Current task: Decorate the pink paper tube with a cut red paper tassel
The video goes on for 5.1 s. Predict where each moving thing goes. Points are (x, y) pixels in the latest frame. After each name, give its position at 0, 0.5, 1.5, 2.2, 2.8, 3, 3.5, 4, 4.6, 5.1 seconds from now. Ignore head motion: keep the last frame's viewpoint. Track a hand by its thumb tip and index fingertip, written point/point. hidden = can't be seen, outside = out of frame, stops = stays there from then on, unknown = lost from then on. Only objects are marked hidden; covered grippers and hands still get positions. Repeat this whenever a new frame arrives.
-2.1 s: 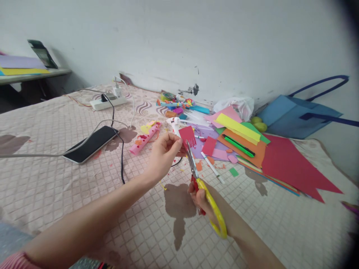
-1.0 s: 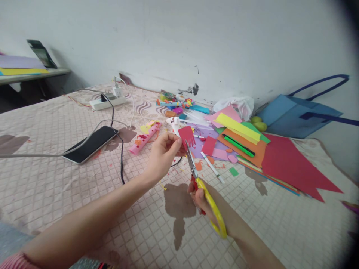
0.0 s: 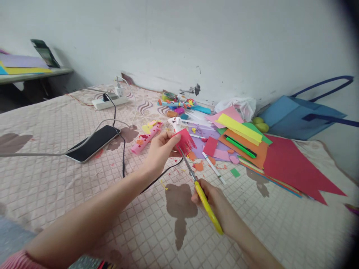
yellow and red scissors: (199, 188) (203, 190) (206, 187) (205, 187) (204, 185) (205, 188) (205, 188) (207, 189) stops
right hand: (189, 196)/(197, 198) (194, 195)/(200, 199) (201, 191)/(197, 196) (199, 189)/(198, 196) (193, 191)/(203, 197) (198, 191)/(199, 198) (199, 190)/(195, 196) (202, 191)/(197, 196) stops

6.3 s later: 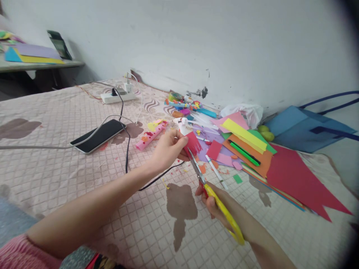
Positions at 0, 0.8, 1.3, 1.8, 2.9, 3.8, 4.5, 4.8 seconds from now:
right hand: (200, 195)/(197, 198) (199, 196)/(199, 201) (199, 196)/(199, 201) (199, 195)/(196, 197) (198, 187)/(198, 197) (200, 195)/(197, 199) stops

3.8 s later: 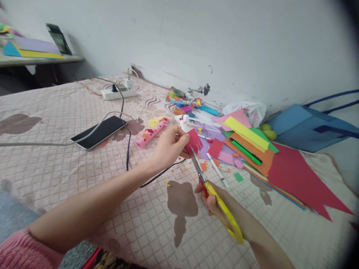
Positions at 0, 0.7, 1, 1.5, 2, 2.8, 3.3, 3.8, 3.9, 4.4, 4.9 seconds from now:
right hand: (202, 193)/(198, 197) (201, 193)/(200, 199) (202, 193)/(197, 194) (200, 191)/(198, 198) (197, 192)/(201, 199) (203, 194)/(198, 198) (209, 196)/(199, 197) unknown

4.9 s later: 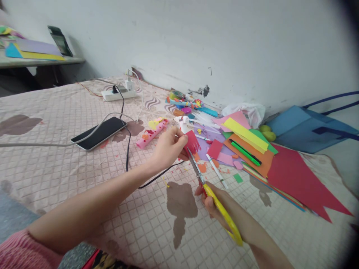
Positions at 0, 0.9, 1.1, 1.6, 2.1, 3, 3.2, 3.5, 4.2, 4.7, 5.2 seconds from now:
yellow and red scissors: (208, 191) (207, 190) (207, 190) (209, 194) (230, 183) (253, 184) stops
small fringed red paper: (191, 142) (191, 141) (191, 141) (190, 142) (194, 150) (207, 184) (212, 184) (214, 188) (215, 190) (208, 188) (207, 183)
left hand: (190, 139)/(184, 139) (188, 138)/(184, 139) (187, 137)/(184, 139) (188, 138)/(183, 139) (192, 144)/(187, 147) (213, 177)/(204, 180) (206, 178)/(213, 175) (207, 183)/(214, 178) (213, 186)/(208, 181) (209, 181)/(204, 181) (209, 181)/(202, 180)
right hand: (199, 195)/(198, 200) (197, 195)/(205, 204) (195, 196)/(205, 203) (203, 200)/(204, 203) (226, 189)/(228, 180) (211, 182)/(208, 182) (214, 181)/(214, 185) (215, 182)/(214, 186) (212, 182)/(211, 186) (213, 180)/(213, 183) (211, 180)/(211, 186)

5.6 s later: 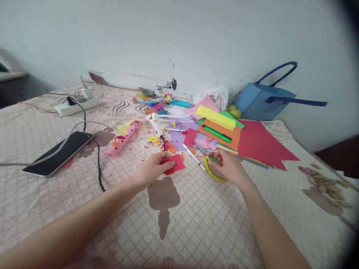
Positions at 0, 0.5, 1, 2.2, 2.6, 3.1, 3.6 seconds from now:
small fringed red paper: (175, 164) (178, 171) (179, 172) (179, 173) (180, 173) (177, 170) (181, 169)
left hand: (177, 163)/(173, 165) (180, 170)/(176, 171) (180, 170)/(177, 170) (181, 171)/(179, 170) (181, 170)/(179, 168) (176, 163)/(177, 162) (177, 167)/(184, 163)
right hand: (210, 161)/(216, 159) (184, 166)/(186, 168) (182, 167)/(184, 169) (181, 167)/(183, 168) (181, 166)/(183, 168) (183, 170)/(185, 163) (186, 170)/(186, 166)

